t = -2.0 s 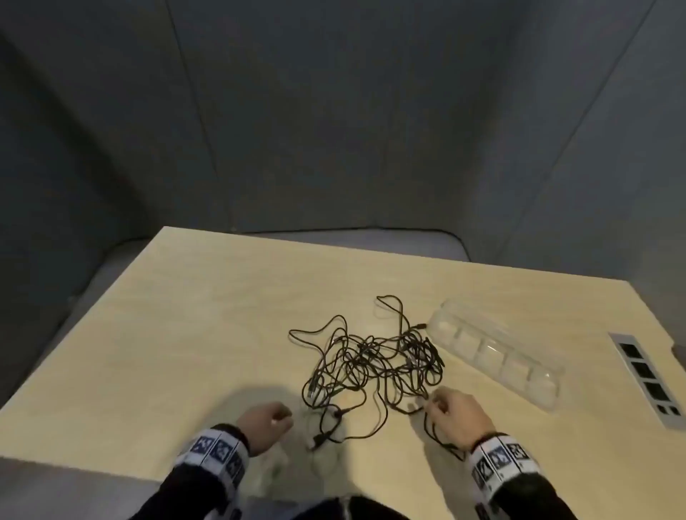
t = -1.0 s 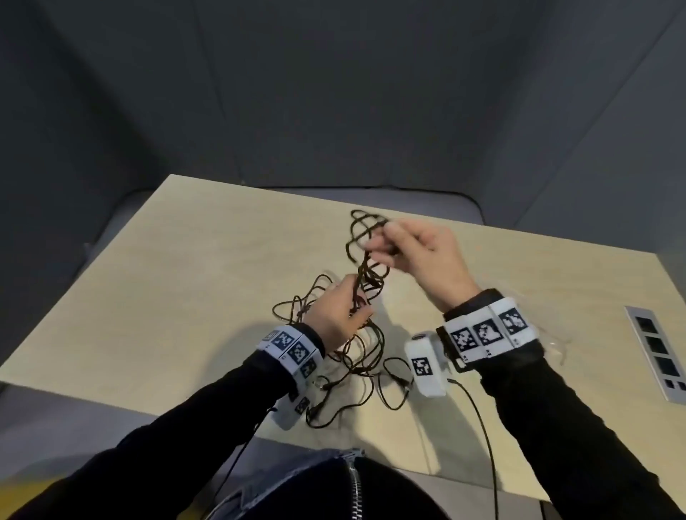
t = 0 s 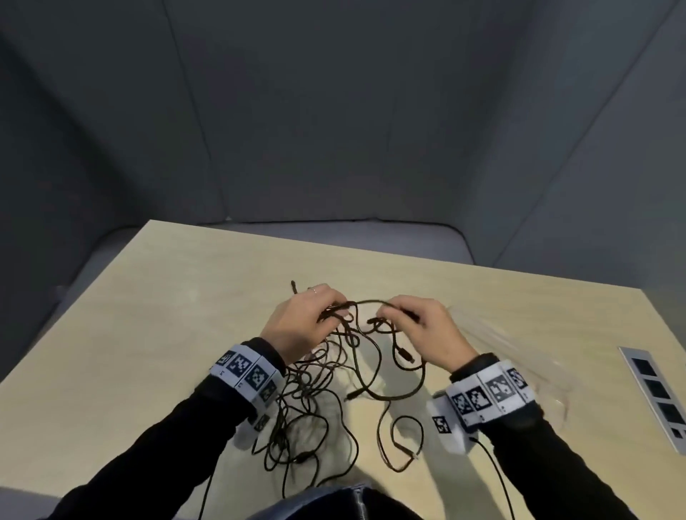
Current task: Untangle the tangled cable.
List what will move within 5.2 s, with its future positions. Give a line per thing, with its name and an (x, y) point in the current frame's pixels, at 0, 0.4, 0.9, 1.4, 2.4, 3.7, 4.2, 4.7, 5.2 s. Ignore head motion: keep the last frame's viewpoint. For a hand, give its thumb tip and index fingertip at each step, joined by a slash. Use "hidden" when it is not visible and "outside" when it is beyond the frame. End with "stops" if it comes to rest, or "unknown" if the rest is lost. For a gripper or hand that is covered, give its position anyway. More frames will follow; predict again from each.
tangled bunch of black cables: (311, 386) (309, 383) (309, 384) (305, 384) (311, 409) (303, 383) (287, 383) (309, 403) (314, 393)
thick black cable: (388, 348) (408, 289) (406, 339) (405, 329) (417, 289) (405, 312) (423, 347) (391, 318) (413, 310)
left hand: (341, 311)/(344, 304) (333, 319)/(339, 308) (339, 327)/(339, 284) (314, 321)/(322, 316) (363, 362)/(359, 323) (324, 283)/(337, 284) (266, 265)/(275, 264) (363, 336)/(355, 258) (344, 323)/(363, 316)
right hand: (382, 310)/(378, 317) (449, 262)/(438, 267) (393, 315)/(407, 292) (426, 300)/(441, 324) (454, 248)/(432, 240) (413, 296)/(413, 284) (429, 323)/(424, 322) (425, 280)/(436, 302) (479, 245)/(491, 263)

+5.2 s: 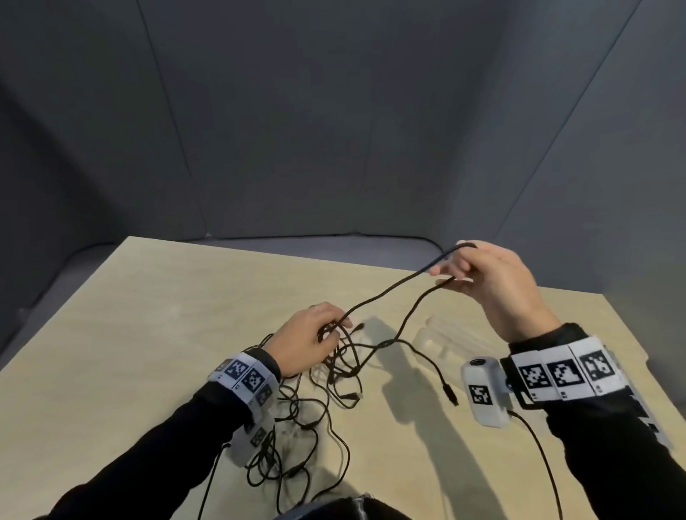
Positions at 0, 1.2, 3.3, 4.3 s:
tangled bunch of black cables: (305, 402) (280, 397) (263, 379) (269, 408)
thick black cable: (399, 316) (368, 336) (574, 246) (482, 283)
left hand: (332, 332)/(351, 325) (261, 303)/(263, 296) (257, 328)/(251, 329) (262, 335)/(253, 337)
right hand: (457, 253)/(468, 270) (432, 361)/(434, 338) outside/(683, 221) (523, 208)/(512, 230)

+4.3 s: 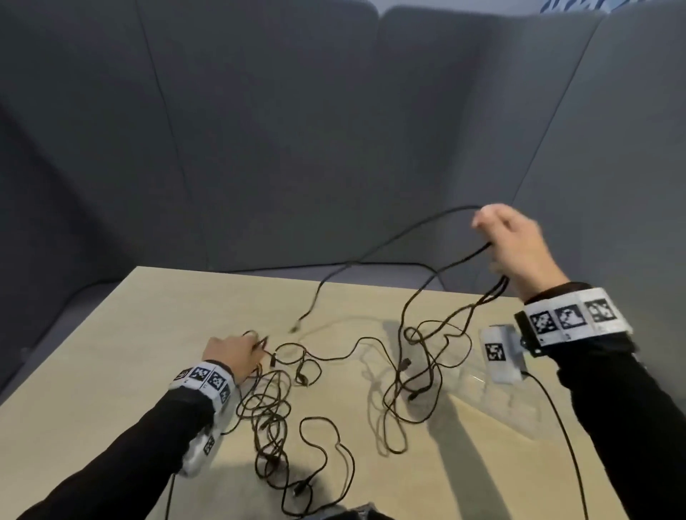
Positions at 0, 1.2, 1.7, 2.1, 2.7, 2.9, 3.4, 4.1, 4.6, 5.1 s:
tangled bunch of black cables: (270, 413) (271, 380) (271, 380) (271, 380) (271, 380) (278, 378) (295, 381) (306, 400) (309, 413) (313, 393)
thick black cable: (456, 279) (448, 350) (462, 335) (458, 330) (636, 214) (637, 220) (464, 344) (411, 438) (408, 435) (429, 411)
thin black cable: hidden hidden hidden hidden (381, 349) (375, 355) (351, 312) (341, 310) (348, 315) (359, 323)
left hand: (263, 346)/(255, 349) (462, 333)/(454, 327) (474, 351)/(486, 331) (478, 335)/(489, 321) (411, 452)/(410, 409) (389, 413)/(378, 415) (294, 270)/(305, 281) (323, 305)/(331, 314) (333, 313)/(338, 323) (373, 367)/(378, 379)
right hand: (483, 212)/(474, 230) (435, 425)/(426, 321) (454, 352)/(465, 328) (448, 346)/(446, 342) (592, 211)/(592, 200) (597, 215)/(597, 211) (456, 349)/(461, 340) (502, 404)/(497, 405) (423, 519)/(398, 469) (418, 392)/(411, 361)

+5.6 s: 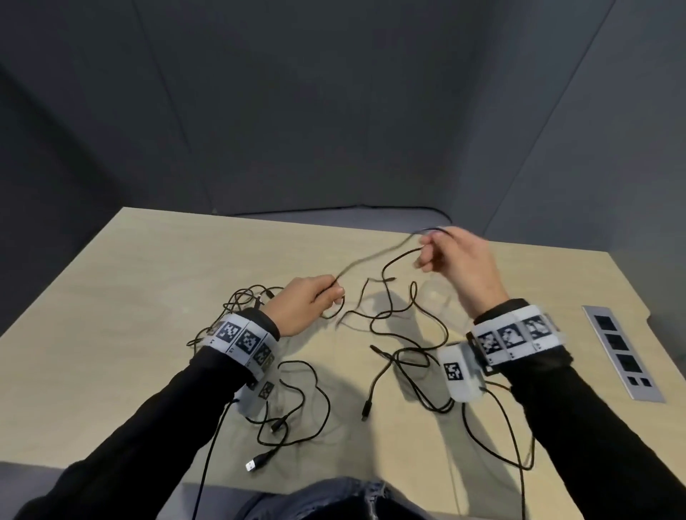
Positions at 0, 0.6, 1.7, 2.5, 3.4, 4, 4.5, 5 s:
tangled bunch of black cables: (263, 343) (278, 369) (254, 358) (240, 335) (228, 337) (205, 333) (213, 342) (240, 343)
thin black cable: (386, 252) (388, 241) (390, 241) (465, 317) (449, 352) hidden hidden hidden
thin black USB cable: hidden hidden hidden (319, 409) (302, 413) (308, 321) (341, 267) (348, 244)
left hand: (340, 288)/(338, 302) (367, 254)/(366, 271) (360, 277)/(368, 281) (332, 344)/(328, 345) (280, 390)/(284, 380) (307, 384)/(311, 376) (278, 300)/(283, 315) (280, 321)/(280, 337)
right hand: (432, 240)/(419, 245) (403, 265)/(408, 209) (384, 302)/(404, 242) (462, 321)/(457, 336) (344, 447)/(320, 422) (332, 277)/(320, 280) (379, 257)/(375, 265) (408, 201)/(409, 217)

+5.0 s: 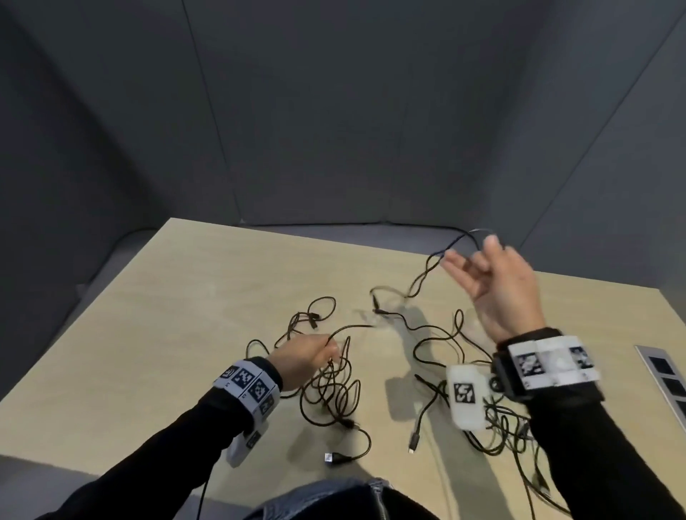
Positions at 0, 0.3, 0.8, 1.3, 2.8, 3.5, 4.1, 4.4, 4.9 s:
tangled bunch of black cables: (327, 375) (328, 372) (325, 370) (338, 370) (325, 365) (349, 348) (371, 304) (363, 302) (318, 346)
thin black USB cable: (423, 277) (395, 317) (431, 274) (383, 329) (448, 438) hidden hidden hidden hidden
left hand: (336, 345)/(336, 362) (359, 337)/(369, 349) (346, 354)/(343, 368) (369, 322)/(371, 337) (331, 346)/(331, 338) (359, 355)/(347, 339) (234, 357)/(240, 342) (340, 329)/(329, 272) (268, 297)/(276, 306)
right hand: (487, 237)/(489, 254) (392, 325)/(408, 312) (461, 246)/(471, 257) (369, 336)/(381, 355) (402, 347)/(393, 313) (359, 322)/(351, 321) (434, 259)/(425, 265) (382, 248)/(376, 257) (422, 293)/(418, 287)

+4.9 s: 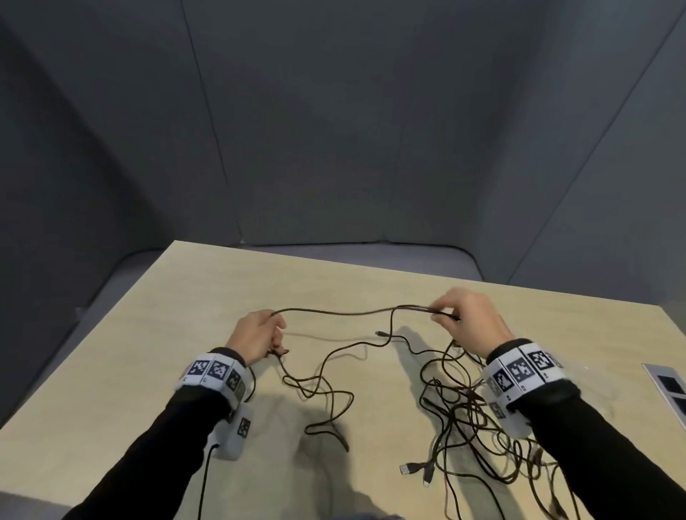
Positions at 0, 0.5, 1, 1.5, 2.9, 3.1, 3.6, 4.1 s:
tangled bunch of black cables: (327, 370) (325, 362) (364, 346) (346, 373) (357, 356) (346, 353) (325, 396) (371, 378)
left hand: (275, 320)/(283, 330) (236, 338)/(227, 334) (338, 443)/(343, 363) (276, 342)/(281, 346) (377, 313)/(383, 307) (378, 317)/(380, 318) (327, 360)/(330, 369) (395, 340)/(398, 330)
right hand: (430, 314)/(426, 309) (468, 280)/(456, 288) (471, 214)/(445, 205) (482, 259)/(465, 267) (373, 335)/(366, 337) (398, 320)/(401, 342) (608, 259)/(596, 269) (430, 308)/(421, 328)

